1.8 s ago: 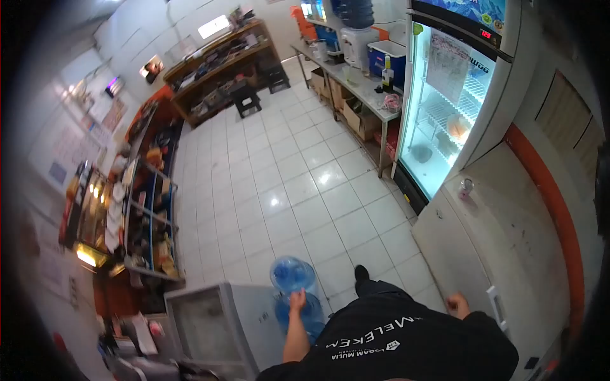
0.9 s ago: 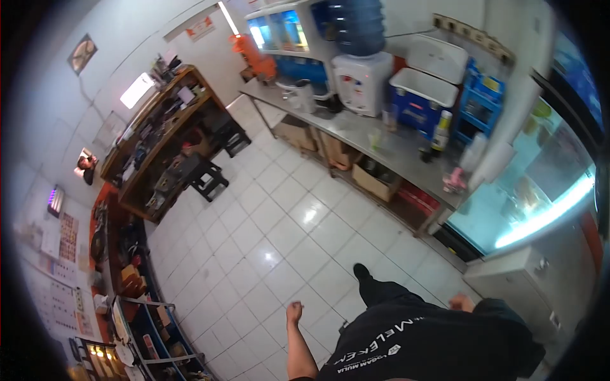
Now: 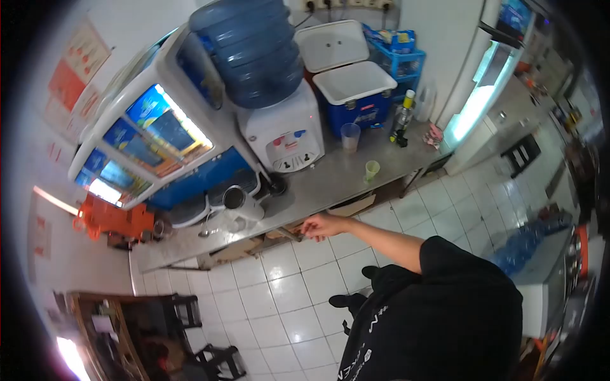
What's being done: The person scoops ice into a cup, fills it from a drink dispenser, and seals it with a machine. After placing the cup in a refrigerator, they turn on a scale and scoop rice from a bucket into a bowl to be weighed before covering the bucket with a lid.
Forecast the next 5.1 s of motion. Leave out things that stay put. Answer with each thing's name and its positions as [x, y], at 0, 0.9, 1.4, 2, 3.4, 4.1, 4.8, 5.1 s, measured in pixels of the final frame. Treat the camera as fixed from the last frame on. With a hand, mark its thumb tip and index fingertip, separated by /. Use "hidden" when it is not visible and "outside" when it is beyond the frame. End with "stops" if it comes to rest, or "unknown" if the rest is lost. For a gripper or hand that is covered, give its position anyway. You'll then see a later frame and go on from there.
clear plastic cup: hidden [434, 77] [489, 117] [500, 247] [550, 301] stops
left hand: [310, 340]/[308, 341] [332, 276]/[325, 280] [466, 171]/[453, 143] [502, 258]/[500, 241] [552, 304]/[549, 300] stops
right hand: [306, 234]/[303, 232] [430, 81]/[431, 73] [509, 122]/[495, 115] [528, 300]/[526, 299] [541, 308]/[542, 305] [543, 305]/[542, 303] [541, 302]/[540, 301] [540, 301]/[538, 301]

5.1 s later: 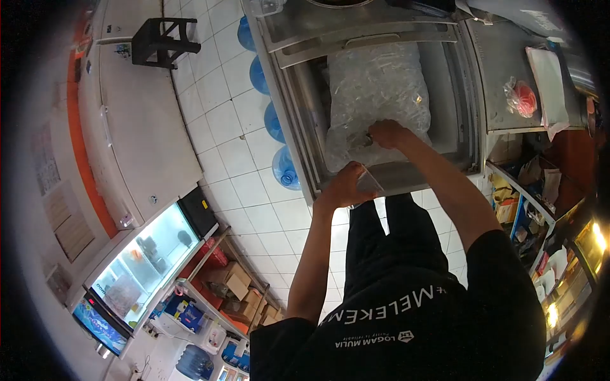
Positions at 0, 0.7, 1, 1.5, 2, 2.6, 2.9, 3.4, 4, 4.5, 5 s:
clear plastic cup: [366, 182] [366, 184] [367, 182] [368, 184] [369, 188] [356, 189] [334, 161] [371, 146] [341, 149] [294, 236] [298, 292]
metal ice scoop: [365, 139] [369, 142] [366, 143] [362, 142] [360, 147] [369, 143] [378, 137] [388, 130] [386, 131] [369, 140] [369, 140]
sliding glass freezer lid: [367, 34] [367, 34] [367, 34] [367, 34] [367, 34] [367, 34] [367, 34] [367, 34] [367, 34] [367, 29] [379, 82]
left hand: [375, 195]/[367, 168] [375, 203]/[367, 172] [375, 198]/[369, 170] [375, 201]/[367, 170] [375, 206]/[365, 174] [367, 210]/[357, 170] [343, 178]/[329, 146] [388, 158]/[368, 124] [360, 159]/[331, 131] [312, 237]/[280, 227] [313, 287]/[284, 291]
right hand: [378, 139]/[377, 138] [374, 147]/[379, 146] [376, 149]/[379, 147] [372, 143]/[372, 138] [373, 144]/[373, 141] [391, 142]/[392, 136] [405, 138]/[405, 133] [417, 150]/[416, 146] [418, 157]/[417, 158] [369, 54]/[369, 35] [399, 166]/[402, 161]

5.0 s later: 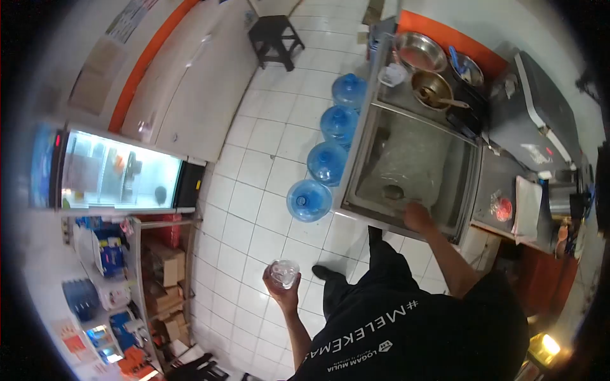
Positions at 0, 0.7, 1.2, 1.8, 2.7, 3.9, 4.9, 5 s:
clear plastic cup: [284, 273] [198, 352] [170, 363] [140, 363] [133, 360] [137, 376] stops
left hand: [300, 275]/[272, 265] [205, 352]/[188, 351] [177, 367]/[170, 367] [194, 380]/outside [153, 371]/[150, 371] [140, 377]/[134, 373] [138, 373]/[133, 369] [139, 373]/[133, 369]
right hand: [407, 215]/[409, 214] [222, 341]/[204, 328] [176, 366]/[166, 359] [144, 368]/[137, 360] [136, 363]/[130, 356] [99, 356]/[92, 347] stops

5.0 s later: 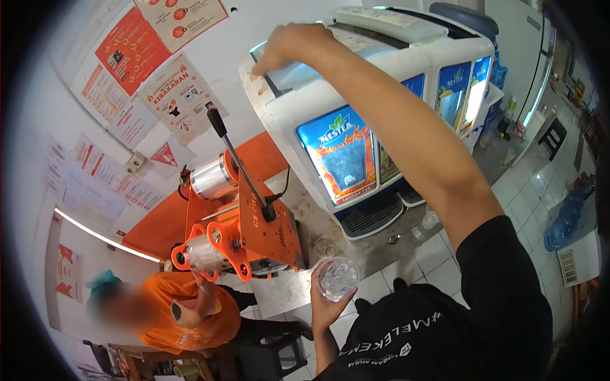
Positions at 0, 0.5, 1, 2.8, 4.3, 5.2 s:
clear plastic cup: [337, 279] [345, 279] [342, 274] [299, 287] [386, 188] [387, 188]
left hand: [356, 289]/[328, 263] [364, 288]/[337, 263] [365, 287]/[333, 257] [317, 292]/[290, 270] [358, 313]/[340, 304] [347, 327]/[342, 323]
right hand: [261, 74]/[284, 52] [262, 68]/[278, 49] [271, 69]/[281, 60] [224, 12]/[225, 7] [376, 196]/[391, 175] [374, 196]/[388, 170]

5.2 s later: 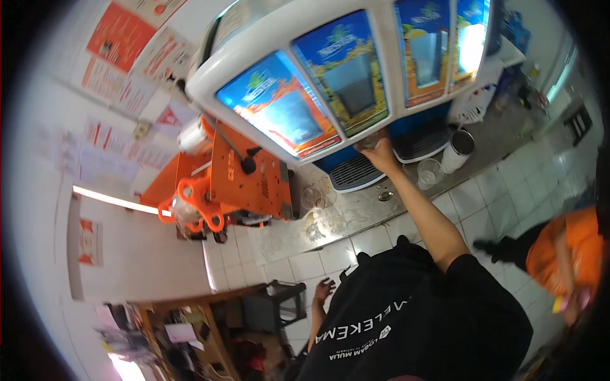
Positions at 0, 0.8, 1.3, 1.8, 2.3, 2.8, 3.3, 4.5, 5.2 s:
clear plastic cup: [370, 141] [370, 142] [373, 141] [372, 141] [371, 140] [372, 140] [371, 142] [241, 246] [279, 227]
left hand: [333, 282]/[330, 278] [345, 305]/[341, 302] [340, 295]/[339, 293] [347, 295]/[345, 293] [349, 295]/[347, 293] [343, 292]/[342, 290] [305, 257]/[300, 252] [242, 266]/[220, 256] [259, 263]/[241, 237]
right hand: [355, 149]/[371, 122] [357, 147]/[369, 122] [360, 144]/[366, 128] [356, 146]/[367, 126] [355, 146]/[365, 125] [358, 148]/[369, 126] [361, 153]/[370, 130] [244, 257]/[244, 231] [276, 239]/[289, 211]

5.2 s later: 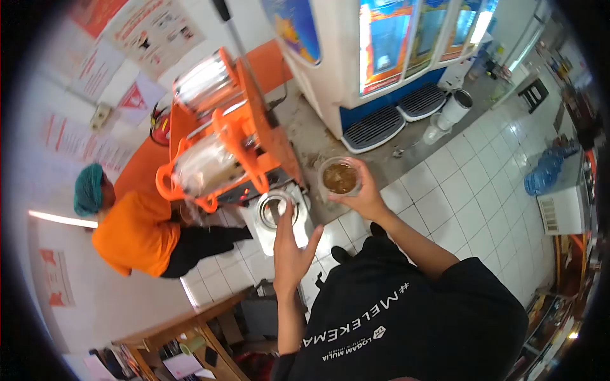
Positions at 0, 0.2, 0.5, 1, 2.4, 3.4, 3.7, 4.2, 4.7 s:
clear plastic cup: [339, 178] [394, 136] [406, 95] [402, 89] [267, 222] [270, 212] [262, 248] [271, 233] hidden
metal cup sealer tray: [279, 217] [279, 217] [279, 217] [279, 217] [279, 217] [276, 225] [269, 254] [276, 244] [265, 194]
left hand: [321, 231]/[289, 203] [323, 258]/[303, 234] [328, 261]/[303, 246] [352, 264]/[327, 251] [286, 229]/[247, 207] [286, 216]/[259, 205] [276, 258]/[261, 263] [291, 249]/[293, 248] [274, 197]/[277, 202]
right hand: [333, 197]/[346, 160] [384, 150]/[400, 122] [394, 105]/[410, 87] [389, 94]/[401, 77] [341, 219]/[330, 189] [229, 203]/[180, 197] [226, 154]/[179, 155] [196, 202]/[197, 180] [171, 66]/[169, 48]

